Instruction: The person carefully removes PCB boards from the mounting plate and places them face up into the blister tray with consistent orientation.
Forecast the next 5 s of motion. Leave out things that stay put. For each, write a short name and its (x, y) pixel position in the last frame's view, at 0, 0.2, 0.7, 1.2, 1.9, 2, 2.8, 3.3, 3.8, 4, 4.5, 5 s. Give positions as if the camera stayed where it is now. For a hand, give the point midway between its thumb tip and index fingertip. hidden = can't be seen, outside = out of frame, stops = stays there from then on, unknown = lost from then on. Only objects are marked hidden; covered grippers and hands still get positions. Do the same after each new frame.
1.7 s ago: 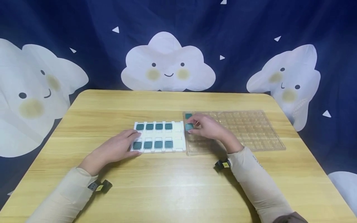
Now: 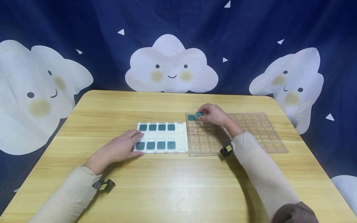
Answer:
right hand: (198, 116) (198, 116) (198, 117) (198, 117) (197, 116) (196, 117) (183, 118) (175, 121) (168, 123) (167, 124) (167, 127) (167, 128)

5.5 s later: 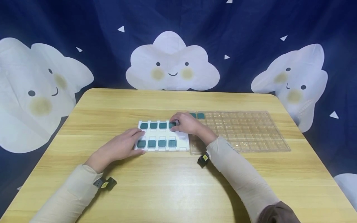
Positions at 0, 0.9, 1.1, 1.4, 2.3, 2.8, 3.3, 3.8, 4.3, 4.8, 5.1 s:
small teal PCB board: (172, 125) (172, 123) (173, 122) (175, 121) (183, 120) (188, 119) (192, 119) stops
right hand: (168, 126) (170, 123) (171, 123) (173, 122) (181, 121) (186, 120) (190, 120) stops

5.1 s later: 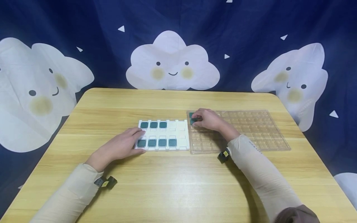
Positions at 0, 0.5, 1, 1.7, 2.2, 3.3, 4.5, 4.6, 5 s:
right hand: (191, 122) (190, 121) (187, 123) (183, 127) (178, 132) (169, 144) stops

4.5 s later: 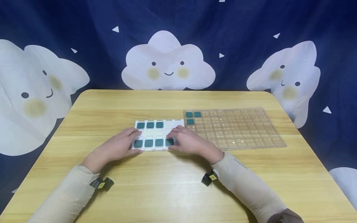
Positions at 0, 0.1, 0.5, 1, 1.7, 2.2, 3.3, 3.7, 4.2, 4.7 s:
small teal PCB board: (170, 142) (169, 142) (170, 142) (169, 141) (171, 136) (177, 130) (191, 117) (195, 115) (198, 118) (198, 119)
right hand: (166, 144) (166, 144) (166, 144) (166, 144) (168, 138) (174, 131) (188, 118) (193, 116) (196, 118) (197, 119)

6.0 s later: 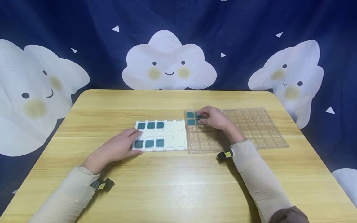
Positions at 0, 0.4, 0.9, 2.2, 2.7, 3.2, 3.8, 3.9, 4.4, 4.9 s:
right hand: (198, 118) (191, 117) (178, 116) (159, 119) (157, 123) stops

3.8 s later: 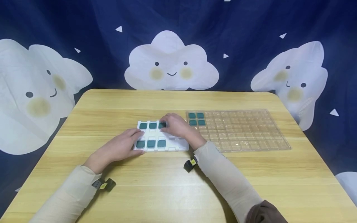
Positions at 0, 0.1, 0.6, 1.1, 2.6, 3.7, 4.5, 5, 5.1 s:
small teal PCB board: (162, 125) (162, 125) (162, 125) (162, 124) (164, 123) (169, 124) (177, 124) (183, 124) (184, 124)
right hand: (159, 126) (158, 126) (159, 126) (159, 125) (160, 124) (166, 126) (174, 125) (179, 125) (180, 125)

